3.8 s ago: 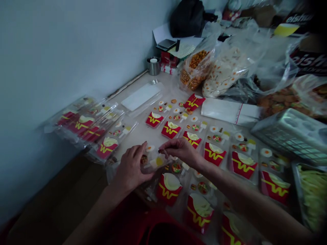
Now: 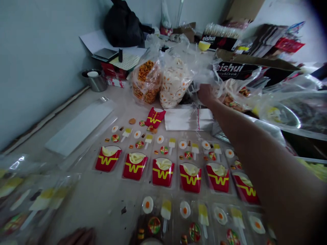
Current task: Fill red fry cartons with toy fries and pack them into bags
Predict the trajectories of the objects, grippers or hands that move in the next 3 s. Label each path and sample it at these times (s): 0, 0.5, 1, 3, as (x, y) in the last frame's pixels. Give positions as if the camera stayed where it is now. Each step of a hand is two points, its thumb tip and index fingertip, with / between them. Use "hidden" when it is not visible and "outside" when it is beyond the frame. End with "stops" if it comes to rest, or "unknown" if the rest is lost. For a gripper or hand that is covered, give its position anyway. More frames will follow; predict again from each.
bunch of small brown toy cola bottles: hidden (195, 117) (172, 156) (190, 185)
right hand: (200, 88)/(200, 93) (200, 111)/(197, 111) (174, 155)/(169, 152) (194, 189)/(186, 180)

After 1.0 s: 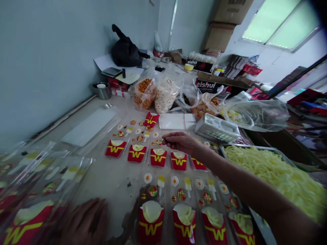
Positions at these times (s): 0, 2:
bunch of small brown toy cola bottles: (165, 140) (177, 158)
left hand: (95, 223)/(107, 210) (105, 212)/(106, 206)
right hand: (166, 139)/(163, 138) (180, 160)/(174, 156)

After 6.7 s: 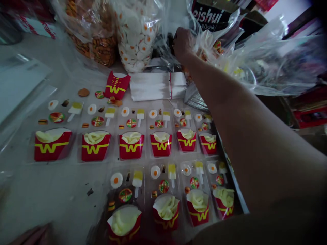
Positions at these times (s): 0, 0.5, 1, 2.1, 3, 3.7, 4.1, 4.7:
bunch of small brown toy cola bottles: hidden (194, 28) (208, 174) (231, 194) (224, 200) (220, 169) (229, 169) hidden
right hand: (176, 38)/(177, 45) (197, 16)/(197, 21) (210, 176)/(208, 167) (241, 204)/(225, 188) (227, 210)/(222, 205) (226, 171)/(221, 172) (236, 175)/(231, 175) unknown

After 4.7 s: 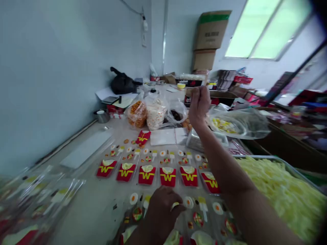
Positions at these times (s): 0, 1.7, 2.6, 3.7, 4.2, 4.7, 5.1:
clear toy food tray with red fry carton: (109, 162) (109, 162) (109, 162) (126, 154) (142, 165) (140, 166) (142, 163)
clear plastic packaging sleeve: hidden (92, 149) (73, 144) (89, 217) (82, 239) (89, 241) (91, 238)
left hand: (183, 205)/(182, 205) (100, 133)/(97, 132) (67, 142)/(69, 139) (99, 198)/(93, 202) (101, 196)/(102, 200) (110, 199)/(112, 202) (117, 197)/(111, 200)
right hand: (196, 90)/(189, 93) (181, 173)/(173, 169) (120, 165)/(111, 163) (121, 166)/(110, 145) (139, 177)/(128, 154) (136, 178)/(126, 153) (136, 177)/(129, 150)

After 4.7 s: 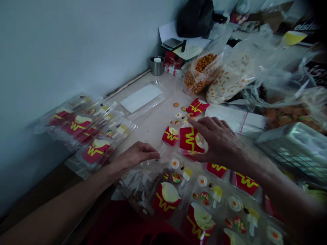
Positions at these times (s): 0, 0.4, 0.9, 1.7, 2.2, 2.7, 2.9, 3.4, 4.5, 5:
clear toy food tray with red fry carton: (198, 141) (205, 141) (203, 140) (190, 147) (184, 151) (187, 149) (189, 160) (190, 169) (193, 176) (190, 175)
clear plastic packaging sleeve: (141, 176) (142, 175) (143, 175) (142, 180) (144, 177) (148, 173) (147, 174) (149, 174) (155, 169) (149, 162)
left hand: (159, 155)/(158, 156) (165, 156)/(158, 154) (164, 159)/(157, 156) (166, 168)/(159, 162) (165, 167)/(159, 160) (169, 163)/(161, 146) (168, 163)/(161, 147) (171, 160)/(168, 151) (189, 172)/(205, 142) (179, 159)/(177, 159)
right hand: (189, 151)/(187, 119) (192, 151)/(195, 117) (191, 150)/(197, 120) (184, 155)/(186, 129) (179, 160)/(180, 132) (181, 160)/(182, 131) (182, 173)/(180, 143) (191, 179)/(178, 150) (188, 187)/(185, 151) (181, 183)/(187, 151)

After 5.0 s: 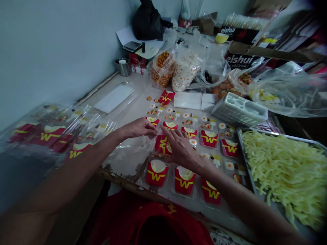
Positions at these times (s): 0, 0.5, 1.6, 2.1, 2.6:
clear toy food tray with red fry carton: (169, 146) (167, 141) (171, 139) (170, 138) (148, 136)
clear plastic packaging sleeve: (134, 146) (142, 143) (163, 136) (168, 137) (148, 136)
left hand: (157, 135)/(157, 138) (164, 127)/(167, 124) (165, 129)/(166, 129) (170, 132)/(170, 132) (177, 150)/(182, 146)
right hand: (164, 155)/(161, 128) (161, 150)/(164, 127) (175, 157)/(182, 143) (185, 143)/(181, 140) (171, 146)/(174, 147)

